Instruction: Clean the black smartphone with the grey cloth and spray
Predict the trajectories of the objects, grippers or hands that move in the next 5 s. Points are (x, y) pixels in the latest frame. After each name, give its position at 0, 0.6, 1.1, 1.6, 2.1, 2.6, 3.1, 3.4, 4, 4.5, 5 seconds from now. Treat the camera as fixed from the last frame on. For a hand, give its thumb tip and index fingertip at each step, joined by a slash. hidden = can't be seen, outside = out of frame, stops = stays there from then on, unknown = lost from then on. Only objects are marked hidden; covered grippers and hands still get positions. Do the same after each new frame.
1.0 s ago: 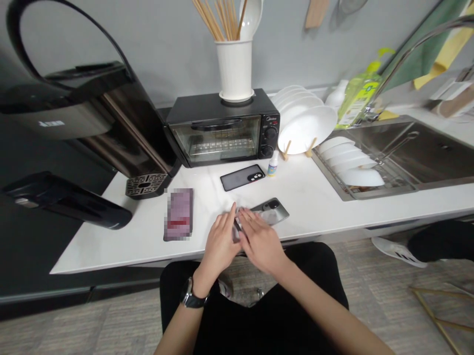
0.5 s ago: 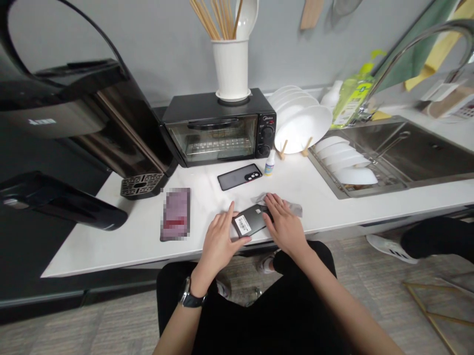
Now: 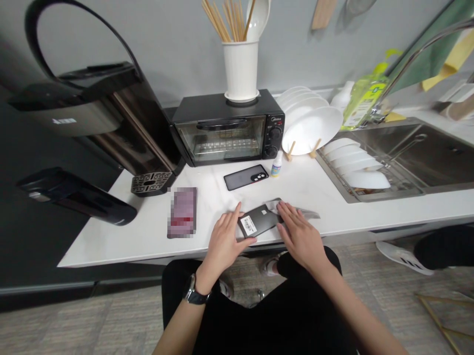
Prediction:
grey cloth: (295, 212) (294, 209) (277, 220) (262, 222) (261, 214) (278, 207) (271, 210) (293, 209) (258, 218) (256, 213) (281, 209)
left hand: (252, 239)/(242, 203) (253, 239)/(242, 202) (250, 238)/(241, 203) (247, 237)/(240, 204) (246, 236)/(240, 203) (252, 237)/(242, 203) (250, 235)/(240, 202) (251, 236)/(241, 203) (243, 235)/(240, 204) (247, 235)/(242, 203) (251, 233)/(242, 201)
right hand: (276, 227)/(273, 207) (275, 226)/(270, 209) (263, 244)/(256, 223) (245, 250)/(240, 225) (242, 239)/(241, 217) (257, 227)/(258, 207) (255, 237)/(255, 212) (264, 234)/(266, 209) (238, 252)/(235, 226) (242, 242)/(240, 218) (276, 217)/(275, 196)

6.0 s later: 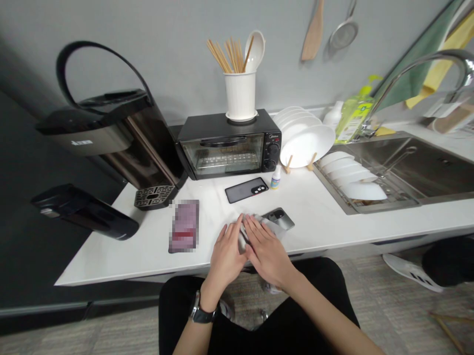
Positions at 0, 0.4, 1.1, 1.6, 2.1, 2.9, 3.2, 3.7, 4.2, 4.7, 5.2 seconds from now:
grey cloth: (264, 227) (280, 212) (270, 215) (289, 214) (286, 222) (293, 213) (258, 226) (279, 213) (251, 222) (237, 231) (236, 231)
left hand: (243, 243)/(244, 213) (252, 245)/(246, 214) (250, 245)/(241, 212) (253, 246)/(243, 212) (252, 246)/(241, 212) (252, 245)/(242, 211) (248, 246)/(239, 213) (255, 245)/(250, 223) (242, 240)/(249, 234) (243, 239)/(249, 241) (246, 237)/(249, 239)
right hand: (248, 244)/(244, 221) (265, 219)/(270, 200) (256, 236)/(258, 214) (275, 235)/(276, 212) (274, 250)/(269, 226) (273, 233)/(274, 210) (249, 258)/(244, 234) (276, 226)/(269, 208) (244, 240)/(234, 226) (240, 236)/(235, 230) (255, 217)/(255, 223)

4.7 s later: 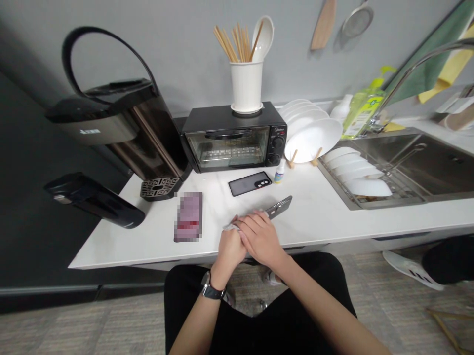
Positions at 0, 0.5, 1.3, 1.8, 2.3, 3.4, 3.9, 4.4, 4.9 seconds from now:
grey cloth: (240, 223) (239, 223) (238, 223) (233, 224) (278, 197) hidden (274, 205) (278, 205) (284, 203)
right hand: (243, 228)/(238, 222) (258, 210)/(258, 216) (240, 225)/(239, 220) (240, 222)/(238, 221) (259, 206)/(257, 213) (272, 199)/(270, 207) (274, 197)/(273, 207) (280, 197)/(277, 206) (269, 205)/(268, 208)

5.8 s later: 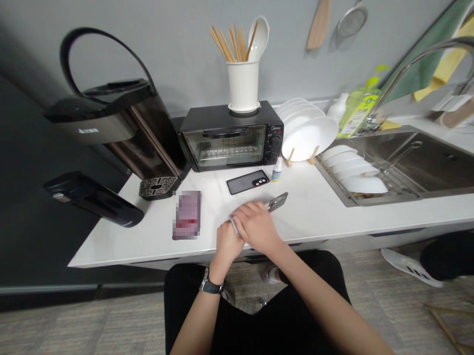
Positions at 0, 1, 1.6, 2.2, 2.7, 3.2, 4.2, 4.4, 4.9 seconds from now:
grey cloth: (237, 224) (278, 194) (267, 201) (235, 221) (267, 199) (265, 200) (274, 197) (234, 222) (261, 204)
right hand: (241, 215)/(240, 217) (266, 197)/(265, 204) (248, 206)/(247, 210) (240, 214)/(241, 217) (250, 205)/(250, 211) (256, 200)/(257, 209) (273, 191)/(271, 201) (239, 214)/(240, 220) (247, 207)/(247, 214)

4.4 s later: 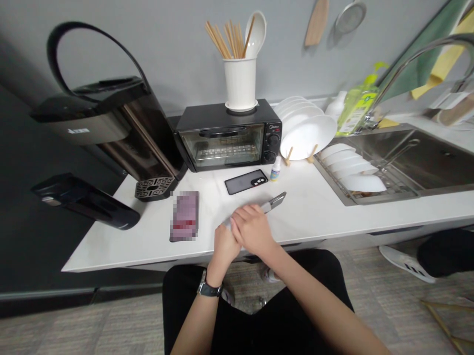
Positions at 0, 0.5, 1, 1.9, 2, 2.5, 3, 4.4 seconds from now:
grey cloth: (233, 223) (259, 204) (259, 205) (268, 202) (275, 196) (265, 204) (267, 202) (241, 221)
right hand: (238, 215)/(239, 220) (246, 207)/(246, 215) (247, 207)/(249, 215) (268, 189)/(267, 198) (257, 198)/(257, 207) (264, 193)/(261, 201) (266, 190)/(265, 199) (242, 209)/(245, 214)

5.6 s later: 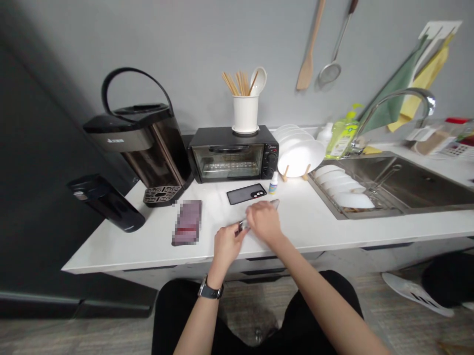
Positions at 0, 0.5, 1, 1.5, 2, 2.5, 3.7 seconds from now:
grey cloth: (250, 219) (248, 221) (246, 224) (244, 227) (265, 206) (254, 211) (256, 209)
right hand: (251, 209)/(251, 216) (238, 222)/(241, 226) (230, 228)/(229, 226) (242, 216)/(240, 219) (253, 207)/(248, 212) (240, 215)/(235, 220) (247, 211)/(245, 213)

